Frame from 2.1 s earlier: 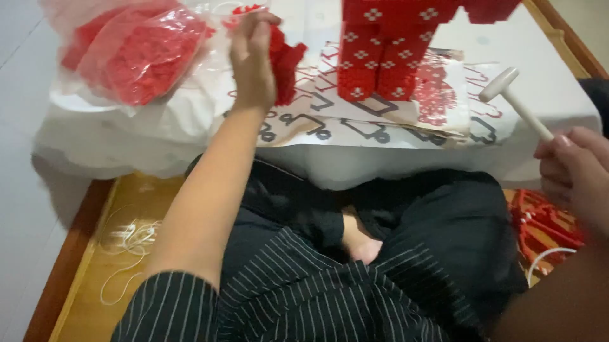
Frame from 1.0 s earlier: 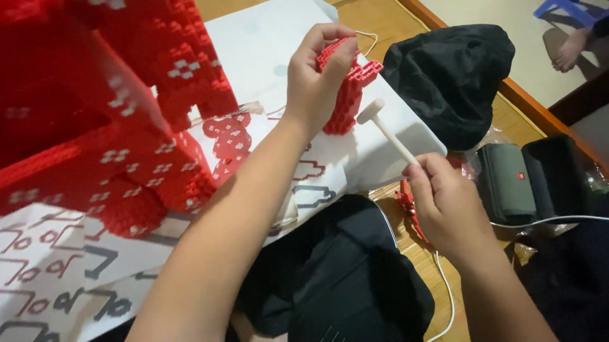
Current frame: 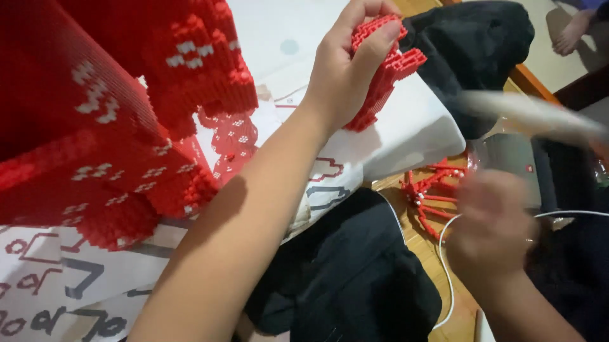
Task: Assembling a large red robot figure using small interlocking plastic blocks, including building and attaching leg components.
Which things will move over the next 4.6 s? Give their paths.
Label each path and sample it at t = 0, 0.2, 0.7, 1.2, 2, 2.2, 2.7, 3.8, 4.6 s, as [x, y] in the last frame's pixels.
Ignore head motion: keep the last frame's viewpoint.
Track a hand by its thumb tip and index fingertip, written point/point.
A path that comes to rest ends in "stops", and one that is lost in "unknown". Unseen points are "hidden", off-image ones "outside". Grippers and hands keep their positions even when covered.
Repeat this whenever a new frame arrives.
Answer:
red block limb piece with white flower marks: [383, 74] [390, 77] [386, 80] [384, 79] [393, 83] [404, 88] [404, 69] [409, 45] [393, 53]
small white mallet: [521, 135] [529, 146] [485, 144] [449, 141] [502, 26] [461, 9] [461, 3] [596, 35] [546, 76]
left hand: [387, 32]/[395, 14] [399, 37]/[407, 18] [393, 44]/[401, 18] [386, 35]/[397, 13] [383, 61]/[401, 10] [404, 99]/[397, 18] [421, 96]/[400, 37] [412, 75]/[411, 4] [382, 50]/[387, 14]
right hand: [477, 208]/[471, 179] [491, 197]/[481, 193] [425, 196]/[424, 185] [458, 199]/[443, 200] [424, 81]/[455, 24] [404, 51]/[453, 55] [403, 44]/[448, 42] [451, 57]/[486, 68] [425, 41]/[443, 66]

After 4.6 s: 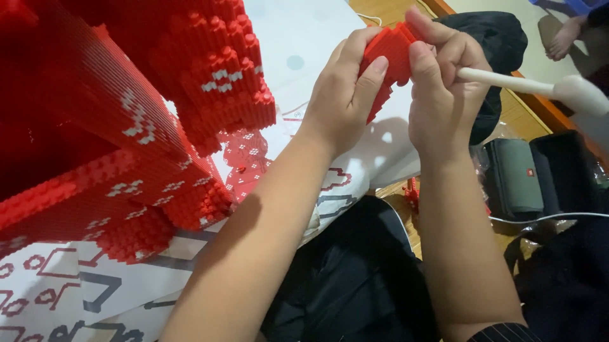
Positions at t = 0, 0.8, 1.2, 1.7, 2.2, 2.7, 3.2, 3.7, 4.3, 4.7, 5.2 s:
red block limb piece with white flower marks: [390, 66] [378, 65] [362, 77] [375, 85] [376, 83] [372, 85] [380, 85] [381, 83] [360, 92] [352, 87] [423, 95]
small white mallet: [535, 87] [509, 79] [410, 131] [404, 140] [451, 122] [405, 140] [578, 199] [412, 145] [407, 74] [387, 100] [387, 88]
left hand: [380, 64]/[384, 30] [367, 51]/[365, 18] [343, 74]/[362, 22] [366, 53]/[378, 32] [360, 54]/[376, 35] [358, 55]/[375, 38] [369, 53]/[383, 37] [368, 53]/[385, 35] [320, 37]/[385, 52] [306, 35]/[374, 44] [375, 45]/[426, 38]
right hand: [420, 55]/[438, 78] [484, 150]/[471, 151] [428, 175]/[414, 177] [426, 183]/[409, 185] [453, 191]/[435, 191] [420, 193]/[414, 206] [500, 209]/[485, 209] [416, 192]/[414, 201] [425, 110]/[418, 142] [394, 105]/[408, 125] [425, 165]/[464, 98]

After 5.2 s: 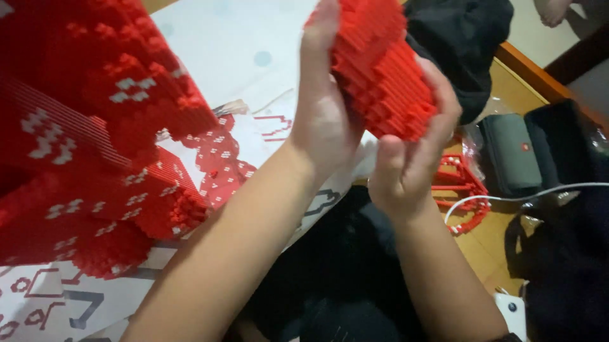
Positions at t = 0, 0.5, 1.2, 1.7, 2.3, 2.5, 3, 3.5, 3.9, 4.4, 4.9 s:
red block limb piece with white flower marks: [379, 68] [380, 320] outside outside outside outside outside outside outside outside outside
small white mallet: [360, 71] [358, 59] stops
left hand: [320, 22]/[374, 10] outside/[352, 269] outside outside outside outside outside outside outside outside outside
right hand: [391, 140]/[423, 67] outside/[421, 281] outside outside outside outside outside outside outside outside outside

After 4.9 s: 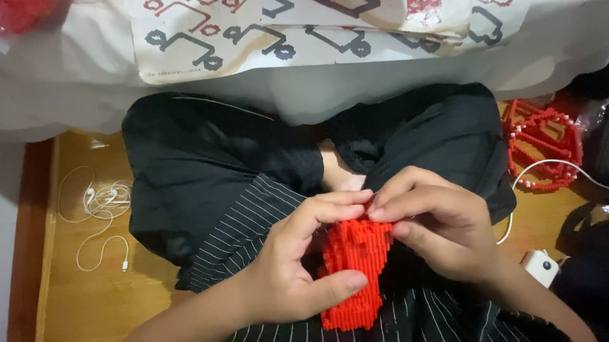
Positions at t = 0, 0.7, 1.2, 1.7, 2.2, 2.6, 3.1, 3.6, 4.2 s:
red block limb piece with white flower marks: [354, 268] [353, 273] [356, 269] [339, 225] [344, 228] [310, 169] [314, 179] [316, 178] [325, 193]
small white mallet: outside outside outside outside outside outside [530, 56] [582, 176] [545, 197]
left hand: [358, 279]/[360, 213] [363, 277]/[350, 233] [358, 290]/[361, 237] [352, 247]/[333, 172] [346, 251]/[338, 168] [324, 197]/[278, 106] [338, 217]/[319, 150] [339, 217]/[320, 155] [347, 227]/[329, 161]
right hand: [392, 231]/[378, 220] [382, 274]/[380, 236] [394, 278]/[385, 247] [385, 208]/[362, 174] [413, 197]/[390, 140] outside [502, 135]/[505, 128] [534, 208]/[507, 225] [495, 217]/[485, 229]

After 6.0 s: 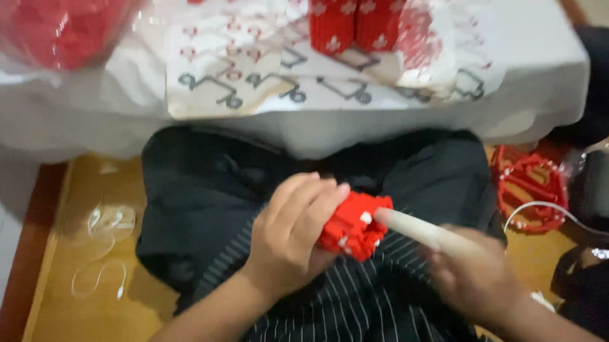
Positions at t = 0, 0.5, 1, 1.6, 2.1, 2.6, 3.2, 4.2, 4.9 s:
red block limb piece with white flower marks: [348, 224] [344, 215] [341, 202] [339, 200] [349, 214] [324, 186] [326, 206] [385, 245] [390, 266]
small white mallet: [430, 235] [415, 224] [407, 245] [520, 287] [522, 244] [514, 151] [505, 44] stops
left hand: [350, 227]/[342, 185] [348, 222]/[333, 176] [349, 215]/[332, 163] [360, 220]/[331, 164] [352, 219]/[344, 174] [341, 213]/[336, 166] [288, 173]/[355, 182] [350, 259]/[365, 209] [342, 256]/[377, 227]
right hand: [461, 268]/[458, 269] [468, 264]/[459, 250] [451, 272]/[446, 272] [451, 282]/[437, 270] [458, 269]/[456, 272] [579, 138]/[561, 138] [433, 163]/[435, 157] [393, 281]/[419, 187] [381, 304]/[396, 242]

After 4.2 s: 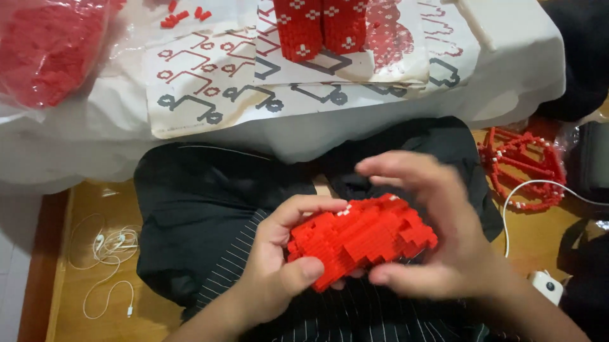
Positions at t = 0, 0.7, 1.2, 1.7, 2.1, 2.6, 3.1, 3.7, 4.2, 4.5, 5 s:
red block limb piece with white flower marks: [358, 241] [359, 263] [368, 268] [384, 304] [398, 316] [385, 226] [344, 251] [344, 259] [320, 211] [308, 201] [284, 135]
left hand: [320, 260]/[340, 206] [298, 262]/[343, 225] [312, 272]/[341, 235] [315, 273]/[329, 281] [328, 289]/[329, 304] [329, 276]/[339, 191] [342, 306]/[353, 202] [349, 294]/[350, 205] [308, 239]/[308, 167] [296, 228]/[286, 165] [276, 145]/[277, 98]
right hand: [371, 275]/[385, 179] [361, 300]/[365, 238] [389, 287]/[400, 233] [450, 322]/[453, 313] [447, 326]/[450, 308] [397, 260]/[442, 166] [358, 258]/[348, 187] [367, 275]/[353, 220] [343, 234]/[350, 139] [352, 221]/[356, 130] outside

